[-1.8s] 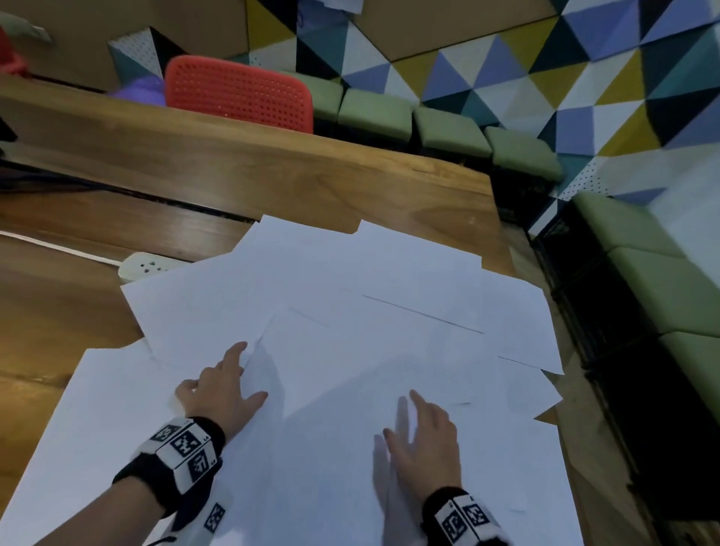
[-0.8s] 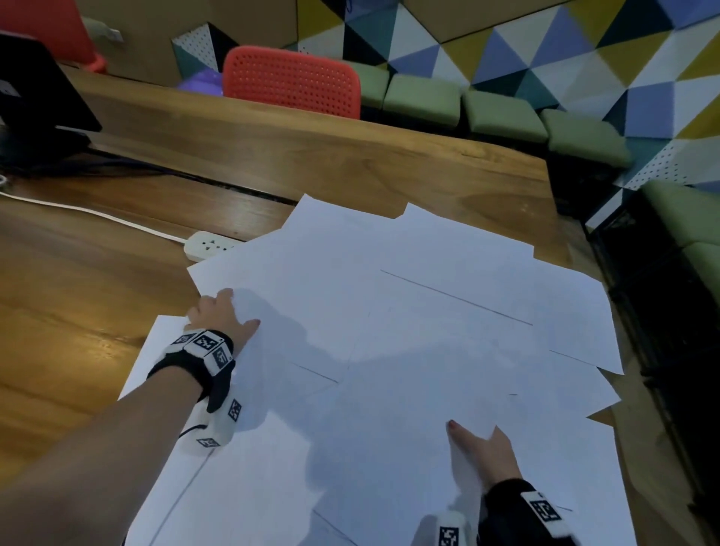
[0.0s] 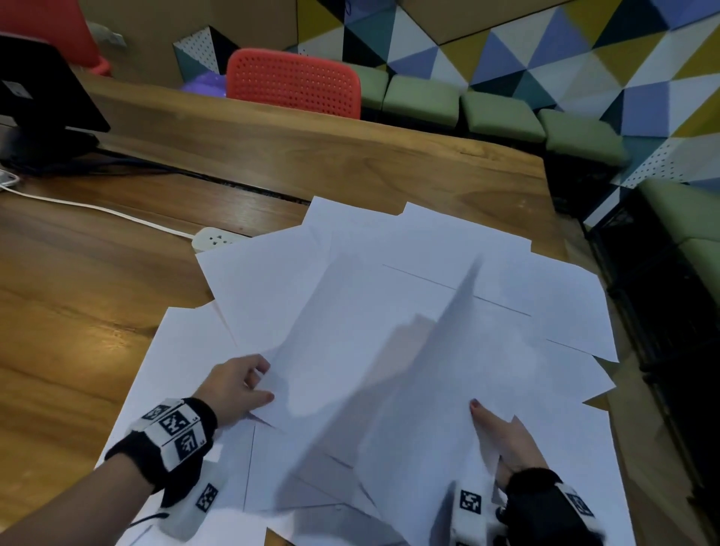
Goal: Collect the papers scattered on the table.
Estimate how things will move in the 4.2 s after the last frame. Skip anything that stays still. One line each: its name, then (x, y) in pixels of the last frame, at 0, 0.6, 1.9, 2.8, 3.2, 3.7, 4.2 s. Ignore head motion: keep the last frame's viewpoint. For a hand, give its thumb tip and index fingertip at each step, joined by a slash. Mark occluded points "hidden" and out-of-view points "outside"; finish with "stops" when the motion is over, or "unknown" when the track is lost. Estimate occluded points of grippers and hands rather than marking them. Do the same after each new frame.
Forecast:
stack of white papers: (433, 411) (388, 404) (344, 378) (345, 407) (363, 414) (364, 419) (374, 435)
white paper sheet: (338, 343) (343, 365) hidden hidden hidden hidden hidden
left hand: (271, 395)/(269, 376) (312, 332)/(279, 318) (274, 374)/(281, 356) (279, 394)/(276, 383) (317, 400)/(310, 376) (267, 330)/(279, 336) (278, 405)/(282, 432)
right hand: (463, 401)/(462, 401) (451, 414)/(461, 402) (462, 406)/(472, 403) (430, 396)/(433, 443) (423, 435)/(448, 450) (432, 435)/(463, 449) (441, 437)/(466, 431)

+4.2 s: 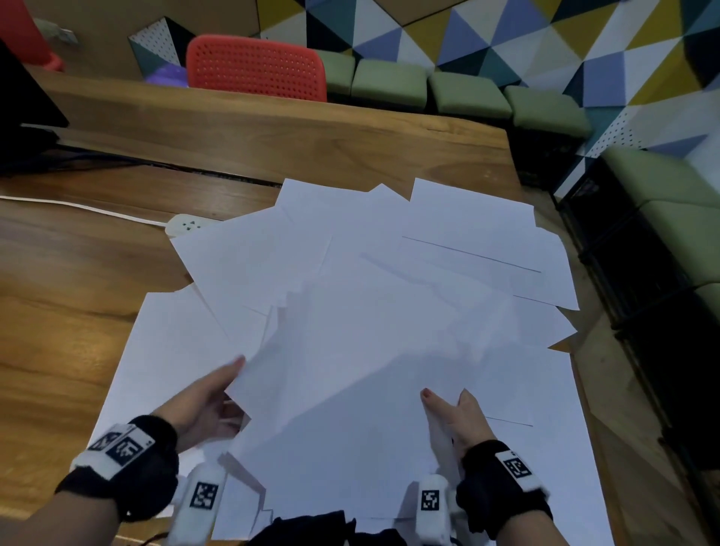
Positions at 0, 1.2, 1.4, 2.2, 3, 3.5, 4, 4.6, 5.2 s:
stack of white papers: (354, 388) (363, 347) (352, 351) (338, 369) (342, 379) (351, 386) (351, 381) (341, 377) (351, 368)
bunch of white sheets: (523, 388) (523, 388) (523, 388) (529, 388) (497, 401) (484, 393) (461, 376) (455, 367) (475, 382)
left hand: (260, 365)/(267, 393) (289, 394)/(302, 346) (292, 398)/(304, 353) (286, 388)/(296, 354) (277, 376)/(292, 355) (285, 383)/(300, 361) (283, 384)/(295, 362) (272, 380)/(281, 361) (268, 381)/(280, 362)
right hand: (417, 385)/(442, 382) (433, 411)/(416, 381) (407, 392)/(407, 375) (467, 397)/(509, 391) (541, 414)/(588, 434) (504, 402)/(516, 413) (478, 392)/(480, 392) (476, 393)/(482, 380) (515, 414)/(521, 405)

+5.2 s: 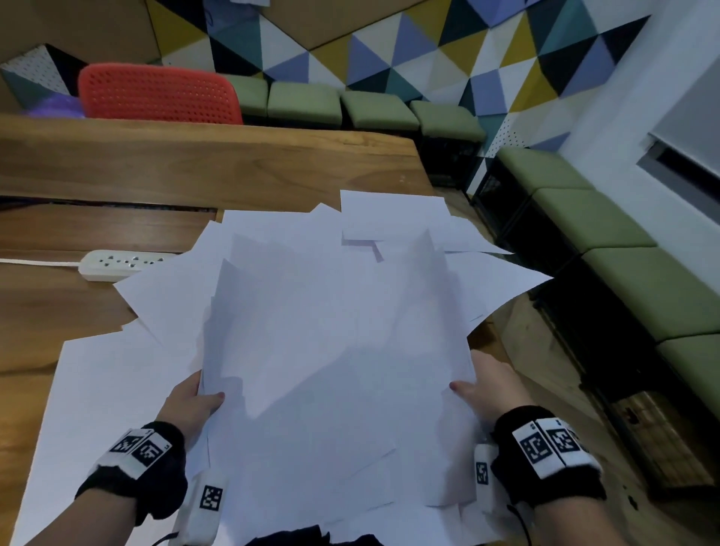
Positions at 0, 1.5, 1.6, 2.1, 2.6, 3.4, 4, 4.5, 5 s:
stack of white papers: (304, 371) (298, 386) (298, 383) (297, 386) (295, 389) (320, 358) (322, 376) (327, 331) (324, 362)
bunch of white sheets: (416, 360) (412, 376) (414, 368) (446, 309) (461, 246) hidden hidden hidden hidden
left hand: (220, 402)/(231, 381) (223, 410)/(233, 391) (224, 408)/(234, 389) (217, 410)/(229, 387) (221, 406)/(235, 387) (240, 403)/(251, 373) (236, 346)/(242, 352) (245, 406)/(261, 391) (284, 415)/(290, 388)
right hand: (451, 379)/(455, 370) (431, 410)/(435, 396) (448, 402)/(446, 388) (525, 326)/(519, 313) (540, 263)/(541, 250) (396, 386)/(393, 370) (376, 402)/(381, 392) (387, 377)/(391, 365) (366, 400)/(364, 380)

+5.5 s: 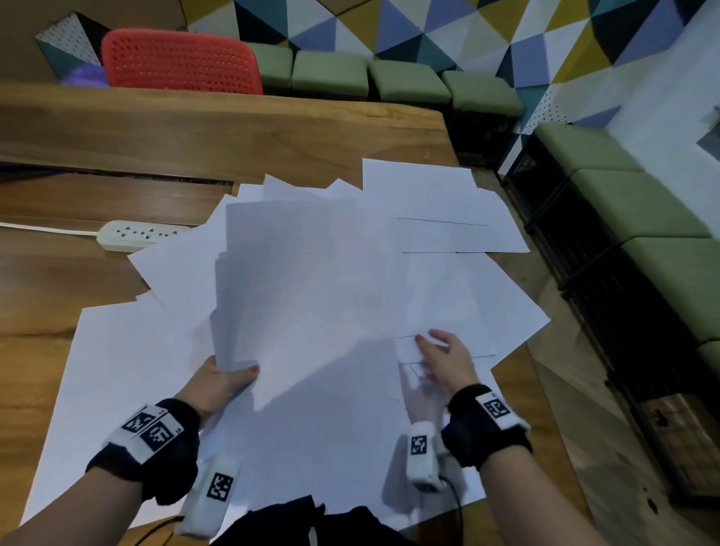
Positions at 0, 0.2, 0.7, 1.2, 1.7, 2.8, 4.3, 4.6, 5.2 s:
stack of white papers: (309, 349) (283, 341) (282, 339) (264, 328) (273, 331) (291, 337) (287, 338) (286, 345) (298, 349)
small bunch of white sheets: (472, 310) (465, 309) (459, 288) (447, 282) (429, 272) (456, 310) (409, 301) (413, 310) (421, 329)
left hand: (264, 372)/(261, 363) (239, 365)/(239, 361) (242, 364)/(241, 360) (227, 352)/(231, 348) (236, 359)/(238, 351) (250, 362)/(246, 352) (251, 363)/(246, 357) (242, 366)/(240, 355) (238, 369)/(240, 360)
right hand: (416, 334)/(428, 331) (470, 333)/(494, 326) (434, 336)/(439, 329) (395, 289)/(432, 279) (364, 316)/(404, 261) (476, 314)/(533, 323) (373, 360)/(385, 354) (425, 345)/(433, 338) (446, 358)/(449, 341)

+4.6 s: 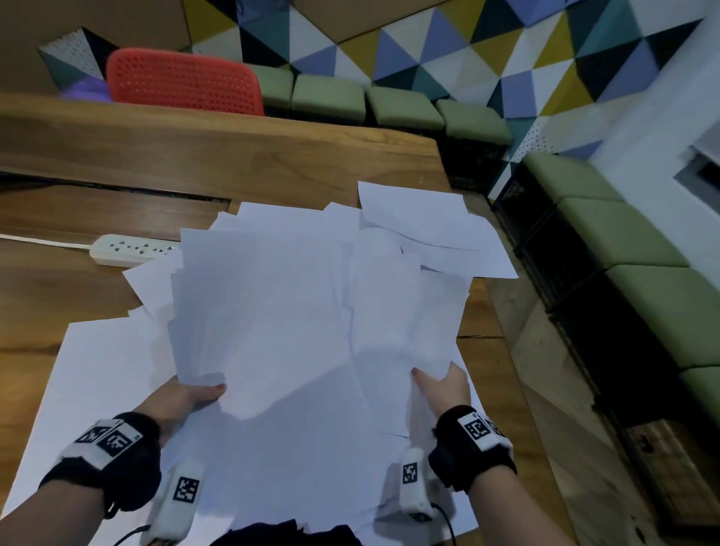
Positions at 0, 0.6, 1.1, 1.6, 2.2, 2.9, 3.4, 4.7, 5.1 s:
stack of white papers: (276, 366) (288, 370) (284, 373) (287, 353) (320, 357) (330, 330) (311, 322) (291, 262) (263, 299)
small bunch of white sheets: (405, 338) (410, 350) (432, 307) (364, 328) hidden hidden hidden hidden hidden
white paper sheet: (416, 215) (416, 215) (416, 215) (416, 215) (416, 215) (416, 215) (416, 215) (409, 217) (400, 256)
white paper sheet: (481, 256) (481, 256) (481, 256) (481, 256) (481, 256) (481, 256) (481, 256) (463, 265) (452, 312)
left hand: (229, 387)/(228, 376) (225, 391)/(228, 380) (227, 392)/(228, 382) (228, 389)/(229, 375) (240, 332)/(255, 348) (288, 377)/(285, 358) (265, 358)/(247, 359) (256, 289)/(261, 288) (216, 332)/(220, 328)
right hand: (415, 369)/(423, 362) (436, 383)/(439, 366) (490, 335)/(489, 314) (392, 371)/(405, 353) (373, 397)/(379, 380) (364, 385)/(374, 379) (352, 357)/(365, 357) (380, 275)/(388, 257) (354, 315)/(361, 305)

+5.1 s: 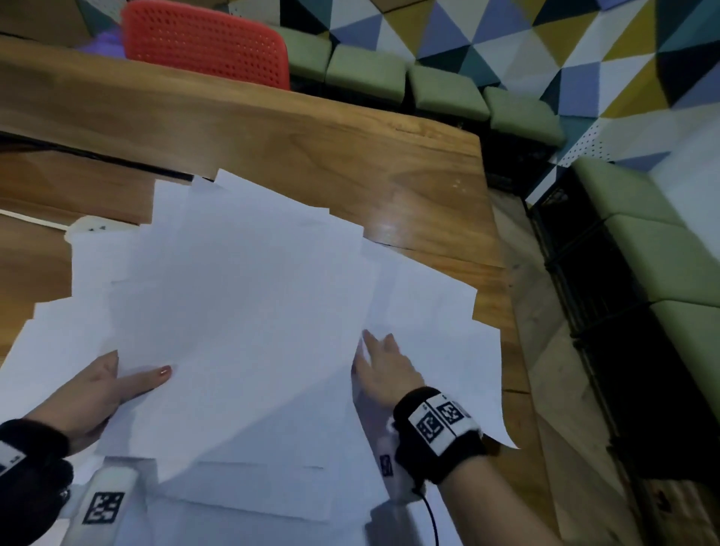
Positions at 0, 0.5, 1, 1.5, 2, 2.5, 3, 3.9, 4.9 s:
stack of white papers: (242, 332) (231, 343) (237, 322) (197, 327) (191, 377) (188, 384) (211, 376) (220, 366) (204, 389)
white paper sheet: (419, 298) (396, 291) (394, 303) (401, 360) (416, 397) (463, 365) (474, 362) (411, 408) (386, 423)
white paper sheet: (475, 371) (413, 347) (466, 293) (491, 400) (500, 479) (540, 460) (530, 453) (404, 541) outside
left hand: (167, 386)/(189, 358) (187, 381)/(189, 362) (187, 353)/(194, 339) (140, 360)/(144, 353) (127, 408)/(136, 392) (127, 418)/(136, 402) (144, 417)/(156, 397) (157, 404)/(169, 385) (134, 427)/(145, 410)
right hand: (353, 354)/(365, 337) (425, 309)/(437, 274) (403, 323)/(415, 280) (402, 388)/(427, 365) (426, 452)/(433, 463) (423, 424)/(454, 382) (392, 440)/(432, 401) (454, 446)/(501, 427) (443, 445)/(473, 464)

